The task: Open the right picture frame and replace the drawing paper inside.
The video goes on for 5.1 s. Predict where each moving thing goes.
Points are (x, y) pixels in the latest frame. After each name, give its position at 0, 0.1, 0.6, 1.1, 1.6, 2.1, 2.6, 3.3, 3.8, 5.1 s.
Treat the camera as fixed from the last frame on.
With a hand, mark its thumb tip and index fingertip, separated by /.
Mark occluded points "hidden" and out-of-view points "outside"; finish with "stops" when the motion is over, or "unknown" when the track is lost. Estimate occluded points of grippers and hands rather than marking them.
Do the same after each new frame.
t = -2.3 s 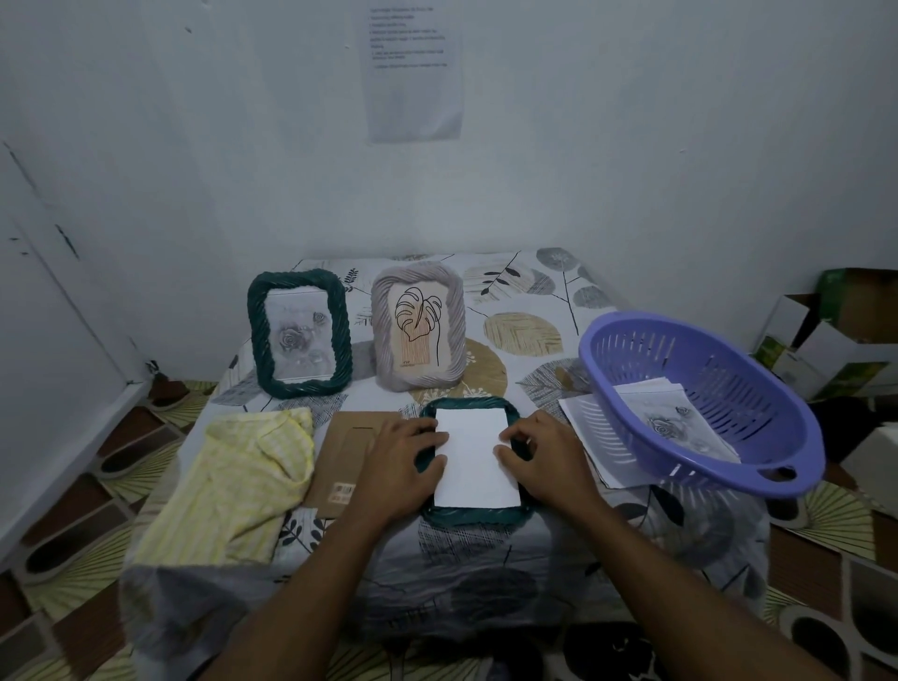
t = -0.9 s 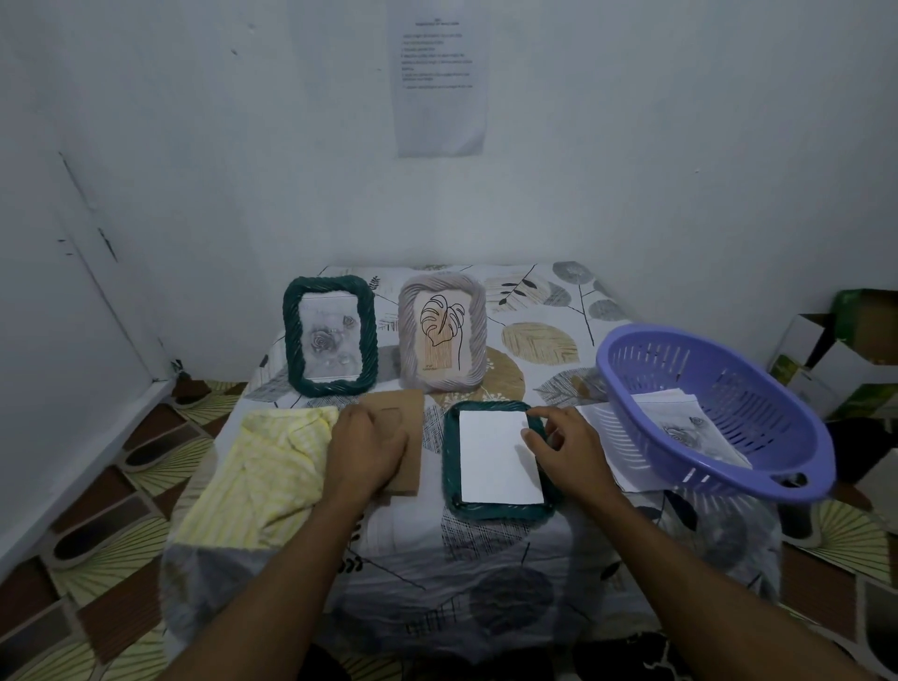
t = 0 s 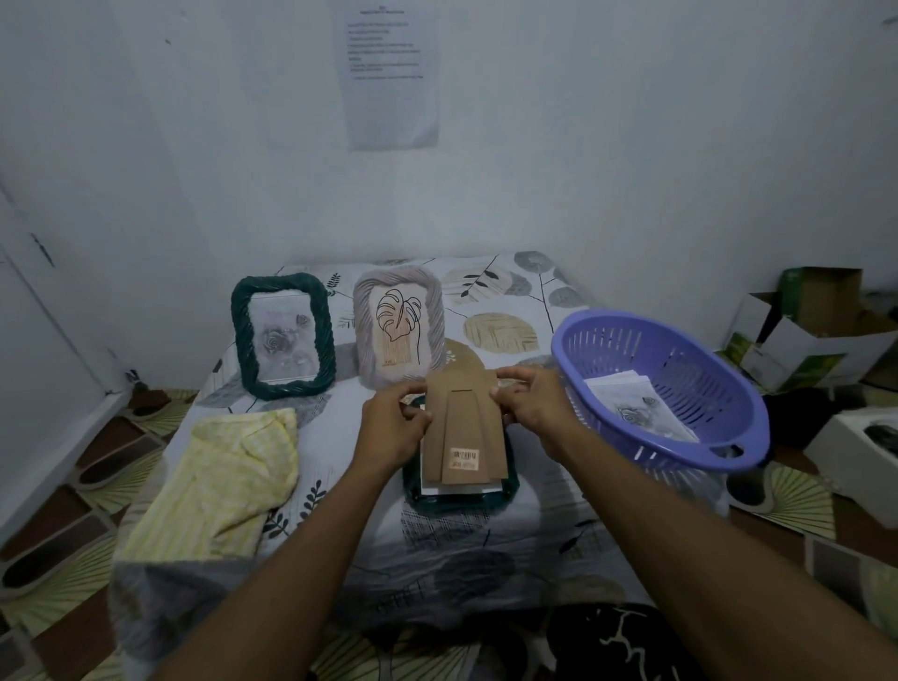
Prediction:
brown cardboard frame backing: (463, 427) (460, 432) (458, 442) (459, 446) stops
left hand: (424, 413)/(428, 386) (422, 418)/(426, 390) (418, 429)/(421, 401) (426, 436)/(421, 406) (428, 435)/(424, 439) (431, 441)/(422, 434) (429, 437)/(421, 415) stops
right hand: (494, 392)/(494, 375) (490, 398)/(492, 380) (486, 409)/(486, 391) (485, 415)/(483, 408) (478, 421)/(470, 407) (476, 422)/(489, 395) (477, 426)/(486, 399) (477, 427)/(493, 403) (476, 427)/(491, 404) (494, 404)/(491, 400)

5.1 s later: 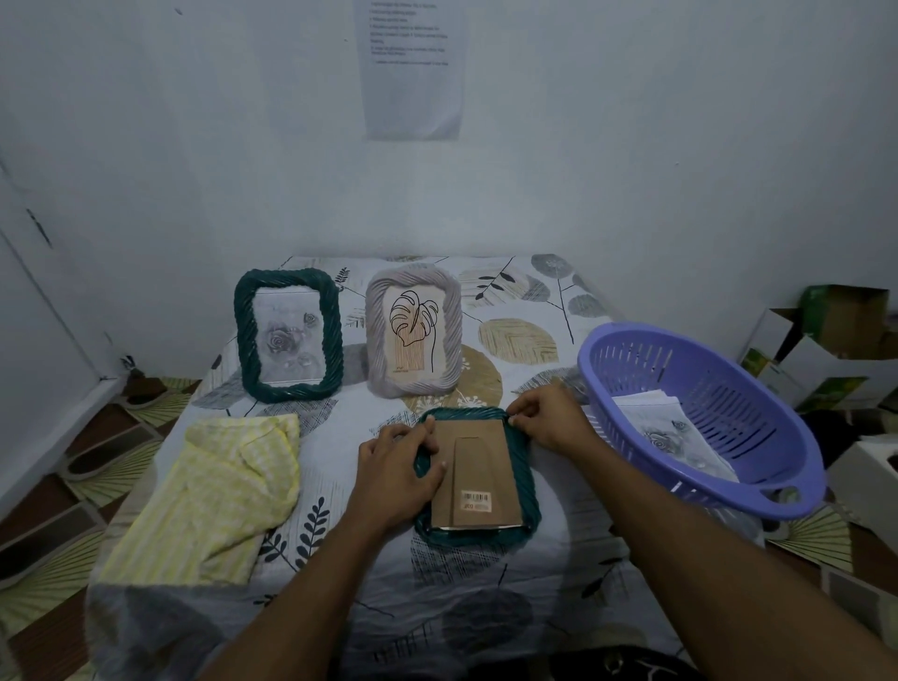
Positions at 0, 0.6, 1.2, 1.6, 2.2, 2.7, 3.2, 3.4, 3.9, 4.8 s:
left hand: (444, 453)/(435, 428) (443, 454)/(435, 426) (444, 453)/(435, 422) (443, 453)/(435, 413) (443, 455)/(434, 417) (443, 453)/(435, 413) (443, 453)/(431, 411) (443, 457)/(438, 418) (442, 453)/(459, 428) (458, 439)/(450, 415)
right hand: (512, 421)/(508, 416) (508, 426)/(509, 426) (508, 422)/(510, 421) (508, 417)/(501, 415) (508, 419)/(500, 421) (508, 417)/(497, 421) (515, 418)/(504, 423) (510, 421)/(499, 418) (511, 419)/(503, 415) (522, 444)/(510, 431)

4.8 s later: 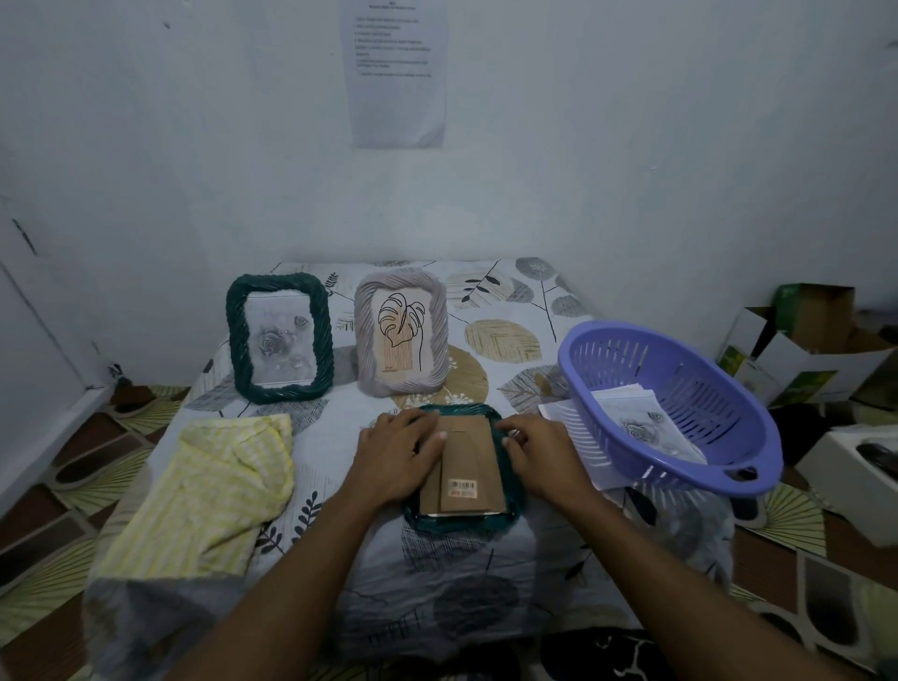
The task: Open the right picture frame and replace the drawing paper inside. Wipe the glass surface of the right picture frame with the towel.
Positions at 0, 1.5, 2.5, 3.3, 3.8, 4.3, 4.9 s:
green picture frame with cat drawing: (462, 468) (459, 454) (462, 452) (428, 419) (415, 448) (415, 452) (431, 440)
yellow striped towel: (210, 493) (210, 493) (210, 493) (210, 493) (210, 493) (201, 490) (222, 299)
left hand: (445, 432)/(438, 411) (434, 514)/(416, 483) (465, 439)/(446, 416) (394, 409)/(417, 391) (304, 471)/(258, 460) (277, 460)/(266, 457) (203, 290)/(240, 282)
right hand: (507, 436)/(495, 424) (499, 504)/(499, 488) (524, 435)/(510, 425) (471, 390)/(459, 383) (448, 407)/(441, 392) (446, 411)/(439, 393) (465, 395)/(456, 380)

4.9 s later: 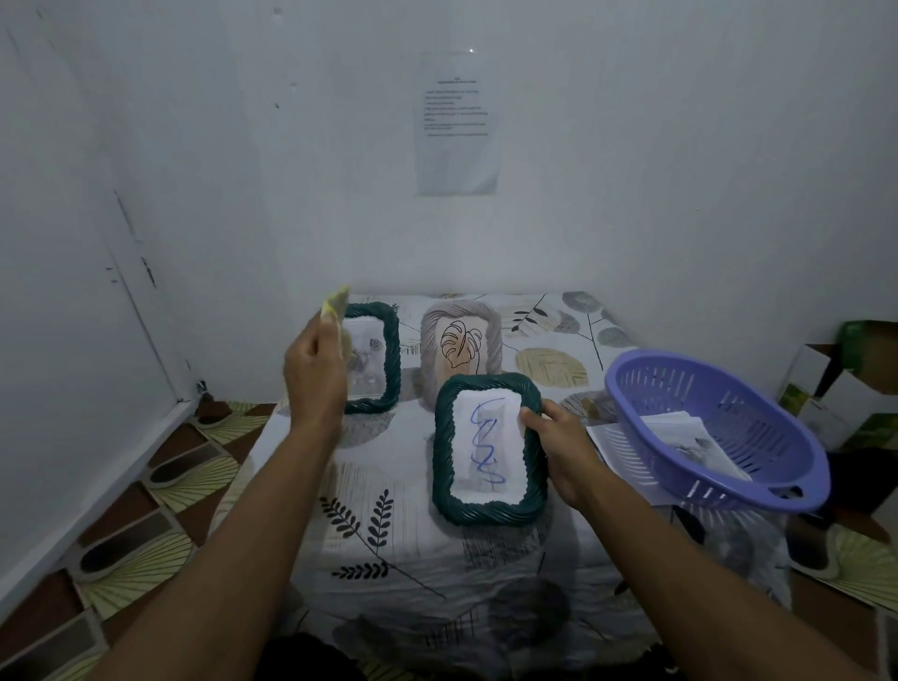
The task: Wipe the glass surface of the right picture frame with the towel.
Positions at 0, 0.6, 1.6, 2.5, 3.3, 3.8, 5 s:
green picture frame with cat drawing: (488, 449) (517, 436) (510, 437) (502, 442) (500, 439) (510, 431) (554, 412)
yellow striped towel: (334, 320) (433, 458) (433, 461) (442, 460) (454, 462) (439, 474) (434, 483)
left hand: (325, 313)/(347, 308) (524, 456)/(527, 407) (495, 470)/(505, 422) (511, 453)/(500, 399) (487, 448)/(484, 399) (512, 485)/(509, 420) (495, 480)/(471, 421)
right hand: (521, 409)/(512, 397) (555, 396)/(538, 388) (556, 400)/(534, 392) (545, 394)/(521, 388) (540, 388)/(516, 384) (554, 388)/(532, 385) (602, 382)/(584, 378)

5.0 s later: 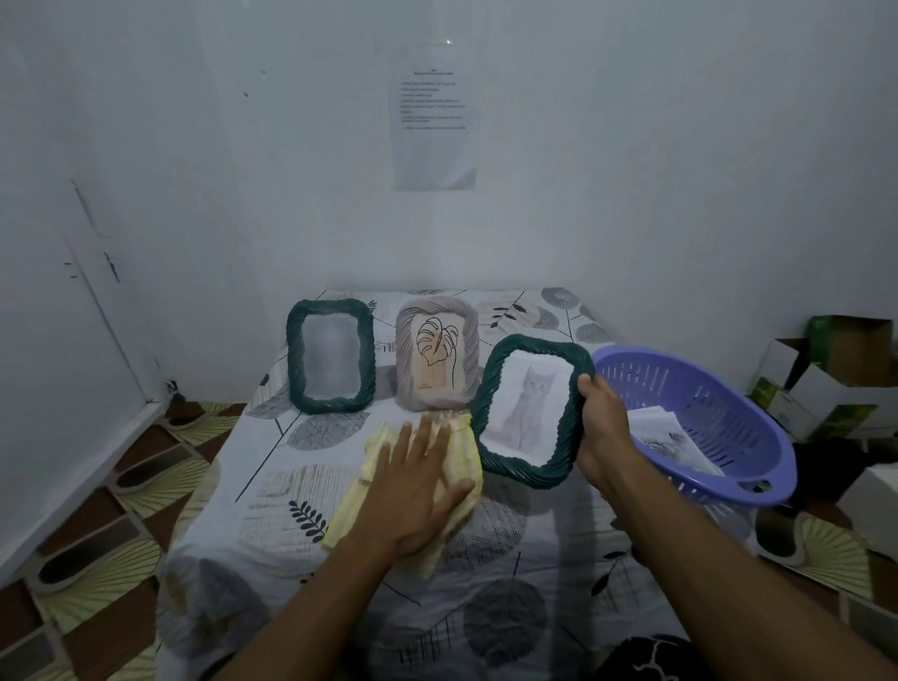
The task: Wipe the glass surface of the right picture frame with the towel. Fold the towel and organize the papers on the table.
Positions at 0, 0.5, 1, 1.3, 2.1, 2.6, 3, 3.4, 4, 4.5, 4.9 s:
green picture frame with cat drawing: (529, 410) (483, 440) (447, 436) (460, 436) (532, 334) (517, 345) stops
yellow striped towel: (407, 484) (336, 485) (266, 488) (278, 487) stops
left hand: (468, 480)/(445, 420) (379, 478)/(358, 438) (349, 428)/(335, 413) (419, 394)/(442, 400) (464, 423)/(466, 405) (464, 437)/(460, 414) (464, 440)/(460, 415) (464, 437)/(455, 415) (434, 468)/(431, 437) (396, 482)/(387, 457) (320, 501)/(311, 481)
right hand: (577, 379)/(559, 375) (528, 398)/(509, 398) (490, 391)/(473, 383) (512, 392)/(491, 380) (572, 304)/(559, 301) (551, 317)/(540, 324) (561, 316)/(554, 320) (555, 308)/(564, 297) (492, 459)/(487, 433) (485, 469)/(486, 439) (483, 472)/(480, 448)

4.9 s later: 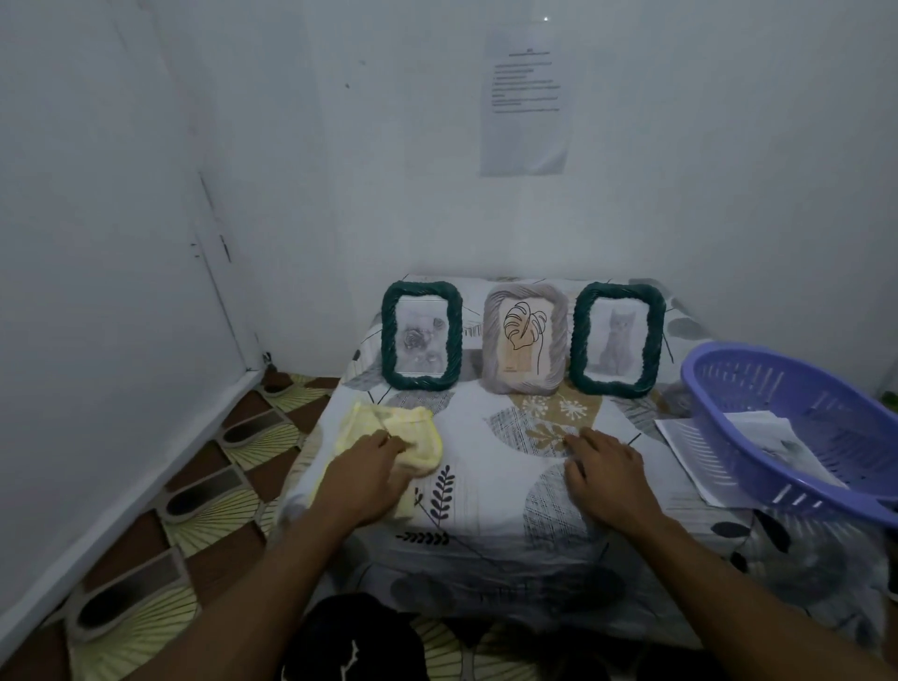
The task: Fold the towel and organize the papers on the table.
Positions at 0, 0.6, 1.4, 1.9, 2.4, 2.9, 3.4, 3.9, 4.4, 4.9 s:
yellow striped towel: (379, 454) (501, 435) (537, 433) (551, 412) (550, 396) (556, 358) (560, 405) (551, 412) (546, 405) (546, 373)
left hand: (415, 468)/(404, 450) (503, 389)/(500, 400) (506, 355)/(493, 371) (479, 336)/(477, 337) (455, 327)/(457, 323) (480, 295)/(479, 293) (559, 334)/(566, 313) (558, 340)/(559, 320) (549, 344)/(551, 322) (504, 309)/(510, 301)
right hand: (570, 459)/(567, 436) (523, 419)/(522, 405) (595, 394)/(596, 413) (616, 368)/(623, 366) (659, 345)/(650, 350) (669, 305)/(650, 311) (606, 332)/(573, 326) (575, 337)/(578, 336) (582, 362)/(573, 344) (599, 319)/(596, 317)

